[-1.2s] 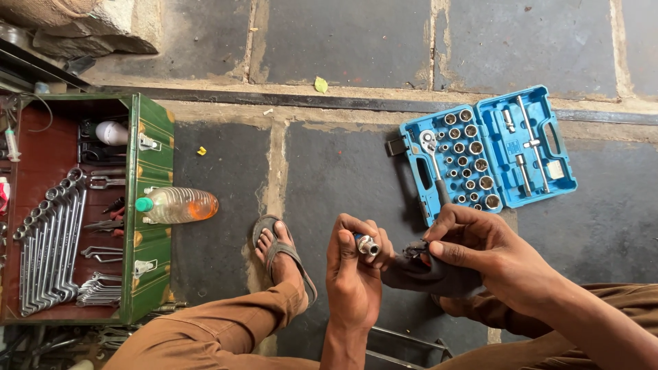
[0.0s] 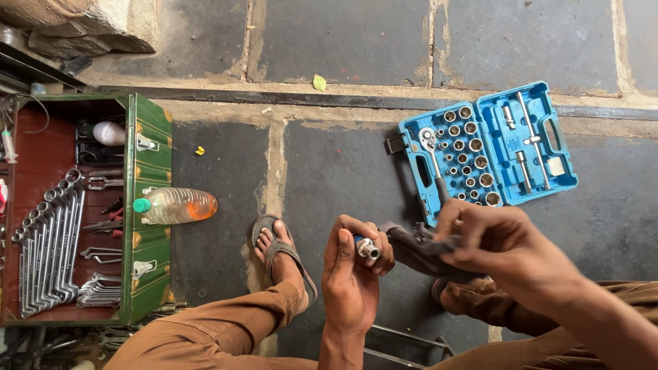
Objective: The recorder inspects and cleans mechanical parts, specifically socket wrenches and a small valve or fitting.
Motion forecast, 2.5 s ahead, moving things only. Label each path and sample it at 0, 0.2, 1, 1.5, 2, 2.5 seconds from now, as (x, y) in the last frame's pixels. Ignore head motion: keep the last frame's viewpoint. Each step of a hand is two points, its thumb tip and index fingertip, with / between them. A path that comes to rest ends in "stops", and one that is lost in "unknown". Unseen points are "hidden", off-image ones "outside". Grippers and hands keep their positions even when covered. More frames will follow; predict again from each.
small ratchet with chrome socket: (367, 249) (360, 254) (375, 250) (382, 251) (389, 269) (347, 318)
dark grey cloth: (432, 255) (416, 261) (430, 269) (435, 270) (437, 269) (439, 265)
left hand: (340, 229)/(370, 243) (332, 233)/(363, 246) (348, 236)/(379, 244) (356, 238)/(387, 246) (370, 266)/(389, 255) (353, 311)/(344, 292)
right hand: (451, 256)/(463, 256) (423, 264)/(429, 253) (435, 263)/(433, 247) (438, 258)/(435, 245) (441, 259)/(436, 248) (459, 257)/(457, 242)

